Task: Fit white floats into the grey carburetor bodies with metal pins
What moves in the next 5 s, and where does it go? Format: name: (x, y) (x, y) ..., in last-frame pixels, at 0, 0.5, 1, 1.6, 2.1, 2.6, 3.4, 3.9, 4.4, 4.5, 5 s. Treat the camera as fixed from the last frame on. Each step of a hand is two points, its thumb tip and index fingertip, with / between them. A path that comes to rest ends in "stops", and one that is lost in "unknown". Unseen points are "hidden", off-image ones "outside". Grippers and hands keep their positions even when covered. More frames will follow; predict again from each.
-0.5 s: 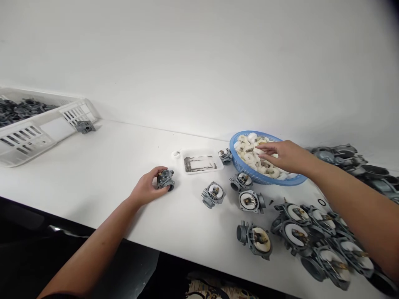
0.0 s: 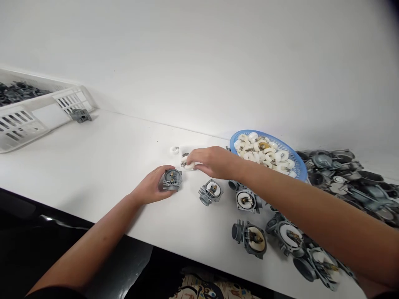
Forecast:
grey carburetor body: (171, 179) (173, 178) (174, 180) (174, 178) (173, 178) (175, 179) stops
white plastic float: (185, 160) (177, 173) (176, 174) (176, 173) (173, 174) (177, 175) (176, 174) (180, 173) (180, 176) (182, 174) (178, 175)
left hand: (174, 189)/(175, 169) (174, 188)/(175, 169) (175, 182)/(178, 171) (174, 182)/(177, 168) (173, 181)/(176, 169) (174, 183)/(172, 175) (173, 183)/(168, 169) (148, 156)/(146, 152) (119, 138)/(106, 132) (121, 137)/(108, 131) (121, 138)/(118, 139)
right hand: (196, 166)/(188, 166) (183, 177)/(178, 178) (184, 173)/(180, 177) (181, 178)/(175, 168) (179, 175)/(175, 170) (180, 178)/(177, 175) (173, 183)/(168, 170) (175, 180)/(172, 169) (175, 180)/(171, 169) (175, 181)/(170, 167) (203, 160)/(203, 157)

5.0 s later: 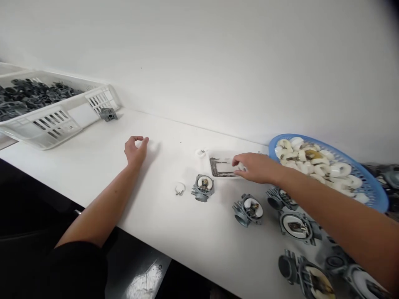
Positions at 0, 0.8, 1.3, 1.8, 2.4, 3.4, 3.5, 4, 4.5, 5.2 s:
grey carburetor body: (203, 187) (204, 187) (205, 185) (202, 183) (201, 179) (198, 186) (199, 187) (198, 193) stops
white plastic float: (205, 183) (205, 182) (205, 182) (203, 179) (203, 175) (201, 181) (201, 182) (200, 189) (198, 187) (201, 188)
thin metal pin: hidden hidden hidden hidden (224, 186) (212, 206) (214, 206) (209, 209) (210, 205) (211, 202)
left hand: (147, 139)/(144, 140) (204, 194)/(208, 175) (206, 193)/(209, 176) (208, 202)/(210, 175) (208, 197)/(209, 174) (204, 211)/(207, 184) (203, 212)/(208, 184) (204, 208)/(209, 189) (201, 201)/(208, 185) (206, 205)/(212, 185)
right hand: (236, 169)/(235, 165) (226, 161)/(225, 161) (223, 162)/(223, 162) (220, 164)/(222, 164) (230, 191)/(225, 194) (213, 210)/(210, 207) (213, 210)/(211, 207) (210, 211)/(209, 210) (212, 206)/(210, 208) (213, 205)/(211, 205)

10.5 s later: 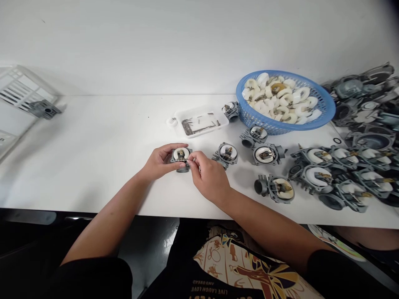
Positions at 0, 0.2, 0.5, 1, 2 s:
right hand: (191, 162)/(189, 162) (191, 163)/(189, 163) (189, 163)/(188, 163) (189, 163)/(184, 164) (175, 194)/(180, 202)

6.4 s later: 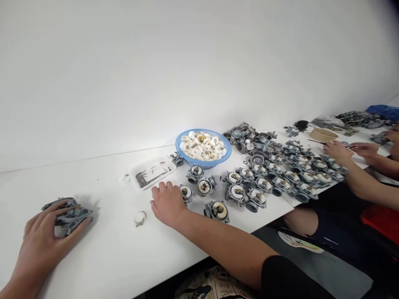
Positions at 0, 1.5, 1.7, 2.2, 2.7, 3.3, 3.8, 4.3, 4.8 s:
grey carburetor body: (75, 218) (84, 215) (89, 214) (84, 213) (83, 214) stops
grey carburetor with white float: (177, 159) (177, 159) (177, 159) (177, 161) (180, 164) (178, 169) stops
left hand: (88, 220)/(77, 205) (89, 220)/(82, 204) (89, 218)/(87, 203) (90, 215)/(83, 201) (88, 215)/(80, 203) stops
right hand: (152, 201)/(156, 193) (190, 162)/(193, 154) (178, 154)/(176, 143) (179, 163)/(174, 161) (181, 167)/(173, 165) (189, 175)/(174, 169) (187, 174)/(171, 166) (185, 176)/(181, 165) (183, 176)/(173, 164)

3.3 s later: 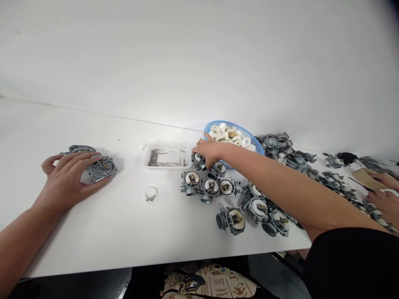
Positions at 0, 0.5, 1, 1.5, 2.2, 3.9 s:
right hand: (209, 169)/(195, 156) (206, 167)/(192, 153) (204, 168)/(202, 155) (203, 167)/(195, 151) (203, 172)/(199, 155) (200, 159)/(197, 151)

